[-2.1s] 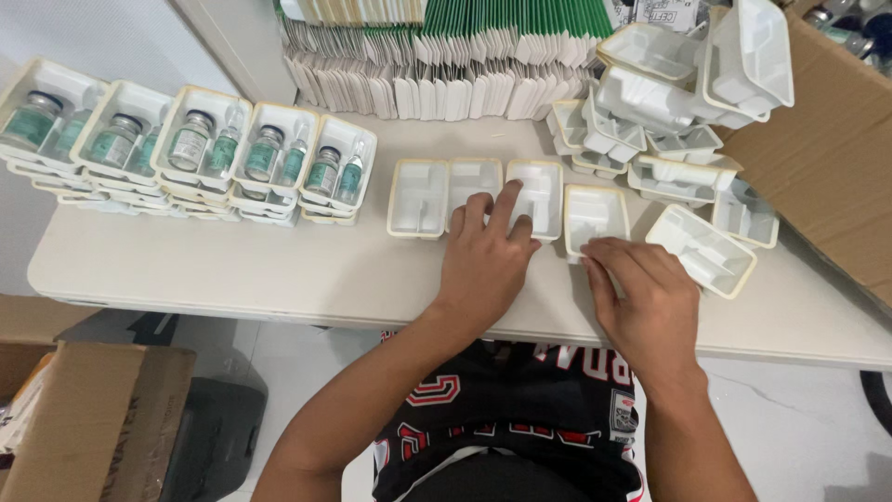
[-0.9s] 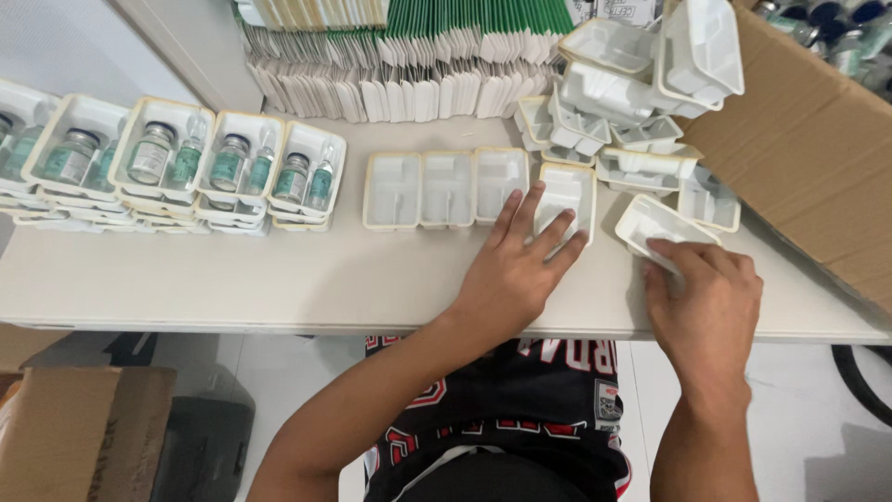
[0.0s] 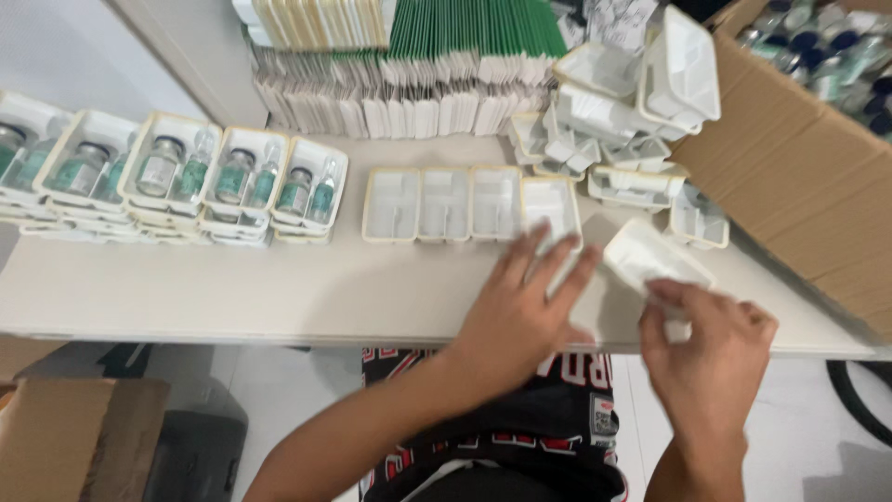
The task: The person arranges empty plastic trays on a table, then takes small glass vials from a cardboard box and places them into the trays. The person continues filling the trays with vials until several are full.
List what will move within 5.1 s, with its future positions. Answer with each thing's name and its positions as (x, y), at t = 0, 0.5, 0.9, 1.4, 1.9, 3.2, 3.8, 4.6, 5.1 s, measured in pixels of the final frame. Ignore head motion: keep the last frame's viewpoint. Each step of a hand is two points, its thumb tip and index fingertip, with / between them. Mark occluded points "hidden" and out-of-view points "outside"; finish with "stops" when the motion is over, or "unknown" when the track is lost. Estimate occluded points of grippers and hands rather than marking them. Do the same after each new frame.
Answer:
white plastic tray: (658, 265) (468, 286) (376, 278) (343, 276) (366, 261) (357, 268) (357, 268) (345, 267) (360, 268)
white plastic tray: (683, 66) (683, 66) (681, 63) (423, 279) (432, 273) (426, 268) (403, 272) (399, 277) (418, 278)
white plastic tray: hidden hidden hidden (609, 258) (614, 277) (490, 297) (505, 279) (484, 277) (484, 277)
white plastic tray: (698, 218) (698, 218) (698, 218) (698, 218) (698, 218) (698, 218) (693, 228) (562, 300) (546, 295)
left hand: (591, 341)/(589, 251) (482, 330)/(462, 296) (400, 323)/(396, 315) (348, 329)/(353, 309) (399, 339)/(399, 302) (502, 346)/(484, 298) (494, 333)/(507, 312) (445, 335)/(391, 270) (443, 332)/(390, 272)
right hand: (654, 301)/(655, 285) (553, 276)/(551, 265) (691, 146)/(685, 129) (441, 324)/(427, 307) (618, 330)/(637, 275) (515, 286)/(537, 251) (677, 250)/(699, 227) (560, 353)/(551, 328) (529, 348)/(536, 307)

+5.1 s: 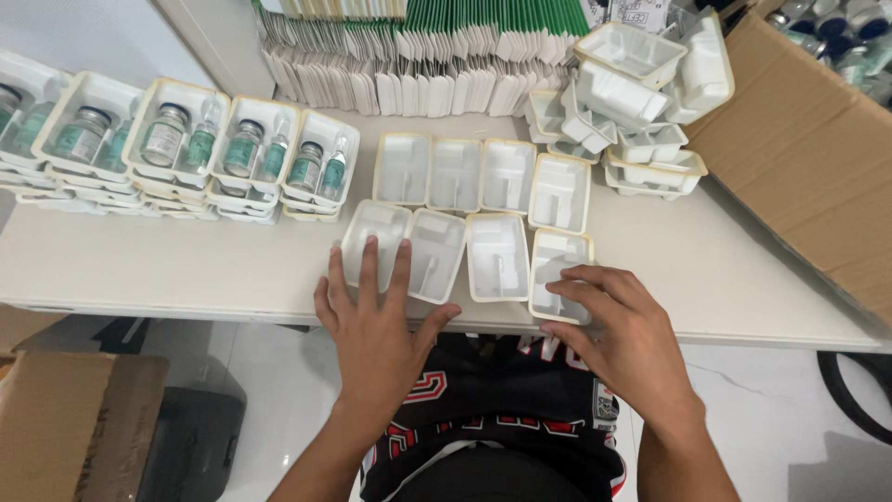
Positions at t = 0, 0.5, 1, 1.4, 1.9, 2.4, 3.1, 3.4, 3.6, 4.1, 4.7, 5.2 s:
pile of white plastic trays: (634, 98) (634, 98) (646, 96) (641, 83) outside outside outside stops
small bunch of white plastic trays: hidden hidden hidden (818, 143) (818, 143) (818, 143) (731, 90) (722, 84) outside outside outside outside
white plastic tray: hidden hidden hidden hidden hidden hidden hidden hidden hidden (594, 114) (600, 122) (629, 24)
left hand: (458, 310)/(404, 249) (535, 259)/(486, 164) (631, 161)/(607, 39) (610, 134)/(608, 50) outside outside (594, 164)/(606, 135) (596, 148)/(618, 127) (613, 96)/(643, 65) outside (510, 102)/(515, 46) (432, 98)/(424, 48)
right hand: (546, 328)/(554, 286) (670, 208)/(754, 148) (632, 193)/(742, 91) (658, 166)/(706, 98) outside outside (628, 182)/(634, 134) (649, 156)/(641, 135) (687, 96)/(680, 83) outside (594, 157)/(597, 147) (668, 46)/(679, 43)

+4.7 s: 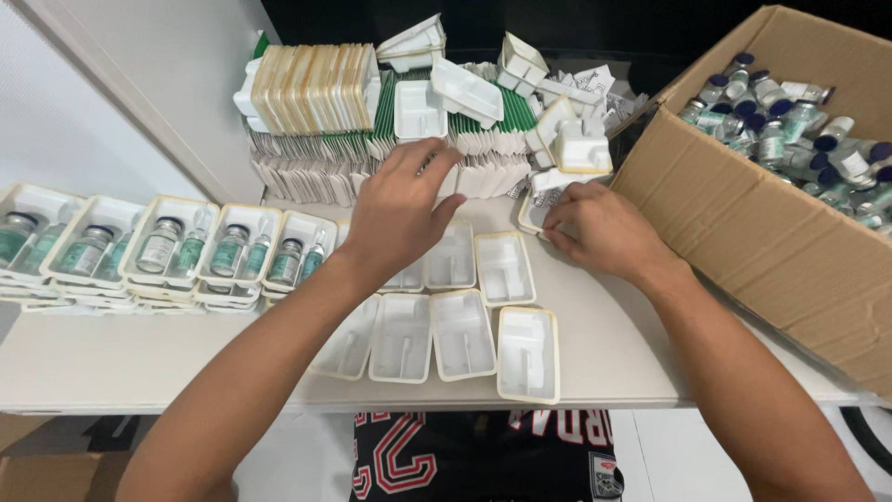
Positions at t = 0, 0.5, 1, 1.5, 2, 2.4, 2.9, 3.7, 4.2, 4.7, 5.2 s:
white plastic tray: (354, 245) (354, 245) (354, 245) (354, 245) (334, 247) (335, 246) (377, 238) (396, 238) (396, 238) (377, 228) (377, 228)
white plastic tray: (404, 275) (404, 275) (404, 275) (404, 275) (404, 275) (386, 250) (423, 240) (439, 233) stops
white plastic tray: (450, 257) (450, 257) (450, 257) (450, 257) (450, 257) (438, 244) (473, 234) (492, 233) (493, 232) (471, 227) (471, 227)
white plastic tray: (505, 268) (505, 268) (505, 268) (505, 268) (482, 256) (480, 238) (518, 233) (536, 226) (536, 226) (541, 227) (546, 229)
white plastic tray: (348, 339) (348, 339) (348, 339) (348, 339) hidden hidden hidden (398, 314) (397, 314) (374, 299) (374, 299)
white plastic tray: (401, 337) (401, 337) (401, 337) (401, 337) (390, 335) (387, 335) (430, 319) (446, 310) stops
white plastic tray: (463, 335) (463, 335) (463, 335) (463, 335) (463, 335) (446, 326) (485, 314) (504, 311) (504, 312) (486, 307) (486, 307)
white plastic tray: (528, 354) (528, 354) (528, 354) (528, 354) (510, 360) (500, 327) (541, 329) (561, 326) (561, 328) (532, 296) (532, 296)
white plastic tray: (551, 204) (562, 124) (563, 38) (549, 95) stops
left hand: (460, 198)/(457, 155) (388, 201)/(377, 165) (381, 202)/(373, 183) (362, 305)/(349, 269) (384, 329)/(359, 271) (392, 320)/(360, 259) (432, 306)/(415, 266) (382, 283)/(381, 260) (390, 278)/(380, 258) (732, 182)/(744, 139) (855, 240)/(861, 233)
right hand: (547, 235)/(549, 225) (594, 141)/(603, 139) (602, 50)/(611, 51) (527, 166)/(514, 152) (465, 332)/(459, 274) (443, 303)/(444, 245) (459, 308)/(456, 264) (483, 287)/(467, 251) (482, 288)/(470, 261) (813, 164)/(827, 127) outside/(883, 268)

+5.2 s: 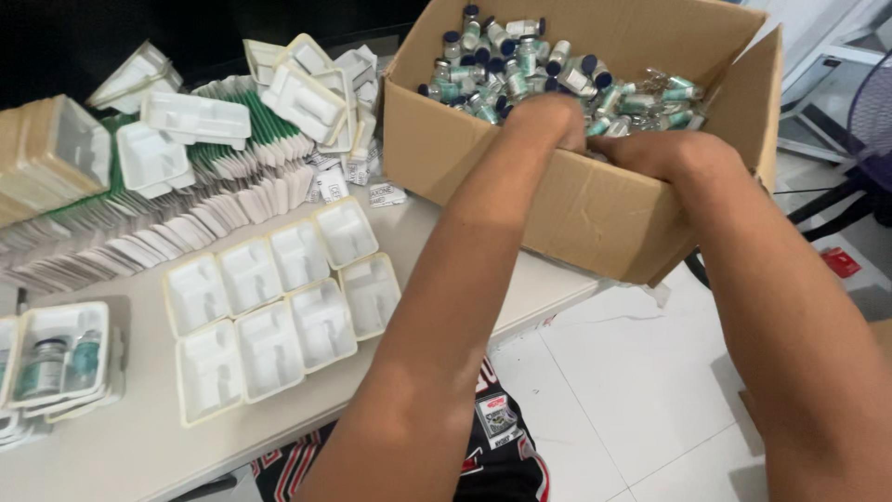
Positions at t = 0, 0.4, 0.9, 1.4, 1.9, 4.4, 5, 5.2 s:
glass vial with blue cap: hidden hidden hidden hidden hidden hidden (357, 83) (423, 91)
left hand: (578, 139)/(583, 130) (557, 149)/(558, 142) (558, 155)/(557, 146) stops
right hand: (600, 159)/(603, 153) (589, 146)/(596, 161) (590, 158)/(596, 157) (592, 152)/(608, 167) (595, 159)/(588, 142) (529, 142)/(537, 141) (530, 154)/(529, 146) (533, 148)/(530, 137)

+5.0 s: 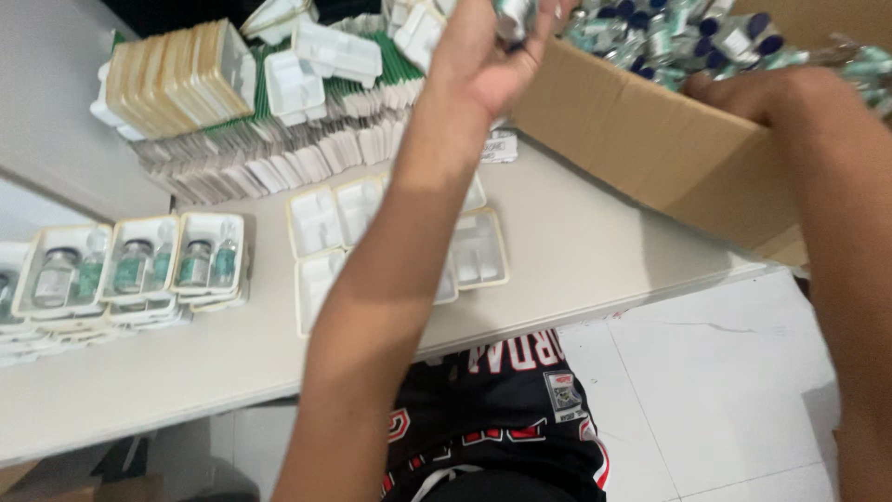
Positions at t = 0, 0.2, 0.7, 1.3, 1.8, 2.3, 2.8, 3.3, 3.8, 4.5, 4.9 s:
glass vial with blue cap: hidden hidden hidden hidden (671, 19) (386, 136) (389, 153) (411, 160) (426, 137) (422, 158) (423, 160)
glass vial with blue cap: hidden hidden hidden hidden hidden (374, 149) (373, 152) (383, 156) (390, 137) (395, 164) (391, 166)
glass vial with blue cap: (513, 17) (596, 29) (612, 50) (593, 76) (602, 76) (353, 175) (340, 152) (347, 153) (342, 154) (351, 174) (343, 175)
left hand: outside outside (604, 8)/outside (598, 37)/(610, 28) (624, 35)/(626, 15) (379, 142)/(404, 129) (378, 143)/(384, 134) (388, 165)/(397, 142) (409, 187)/(382, 112) (408, 206)/(390, 134) (402, 213)/(393, 137)
right hand: (680, 124)/(677, 115) (686, 117)/(680, 105) (696, 88)/(683, 102) (679, 110)/(670, 76) (668, 23)/outside (395, 175)/(370, 77) (400, 180)/(369, 112) (403, 190)/(391, 122) (420, 180)/(406, 109) (410, 201)/(403, 118) (413, 200)/(404, 129)

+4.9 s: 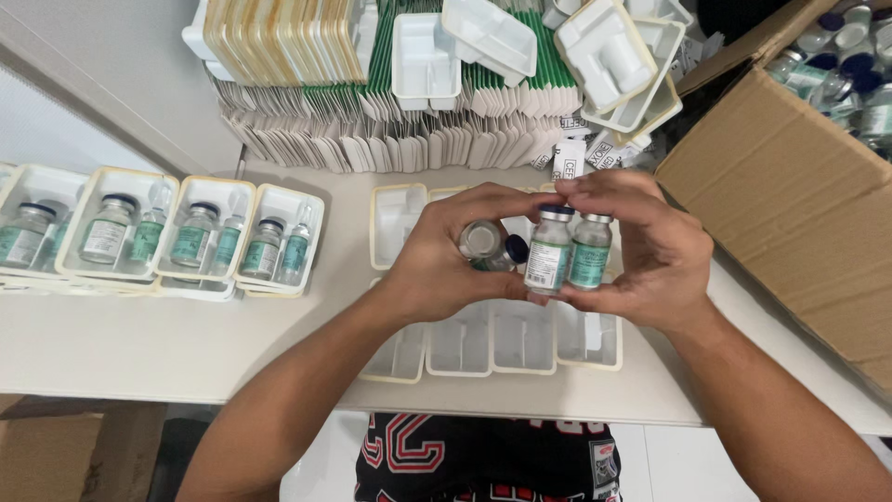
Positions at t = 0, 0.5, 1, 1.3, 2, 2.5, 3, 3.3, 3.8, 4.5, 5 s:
glass vial with blue cap: (590, 250) (590, 245) (614, 194) (577, 227) (570, 237) (568, 231) (565, 224) stops
glass vial with blue cap: (548, 250) (547, 236) (515, 216) (513, 231) (503, 234) stops
glass vial with blue cap: (479, 241) (491, 249) (471, 198) (484, 216) (437, 163) (465, 189) (461, 224) (448, 233) stops
glass vial with blue cap: (506, 255) (515, 247) (486, 219) (491, 236) (456, 203) (418, 210) (383, 217) (386, 241) (387, 235) (388, 226) (388, 226)
left hand: (530, 298)/(553, 205) (545, 292)/(540, 176) (513, 261)/(515, 188) (505, 273)/(510, 209) (488, 174)/(486, 174) (387, 154)/(399, 172) (366, 243)/(387, 218) (363, 247)/(393, 246) (421, 226)/(431, 169) (878, 192)/(884, 164) (808, 188)/(791, 173)
right hand: (553, 289)/(577, 204) (558, 265)/(577, 194) (582, 245)/(594, 164) (562, 276)/(581, 201) (550, 237)/(564, 205) (442, 247)/(466, 205) (448, 264)/(449, 209) (437, 267)/(437, 223) (523, 194)/(526, 161) outside (859, 213)/(881, 135)

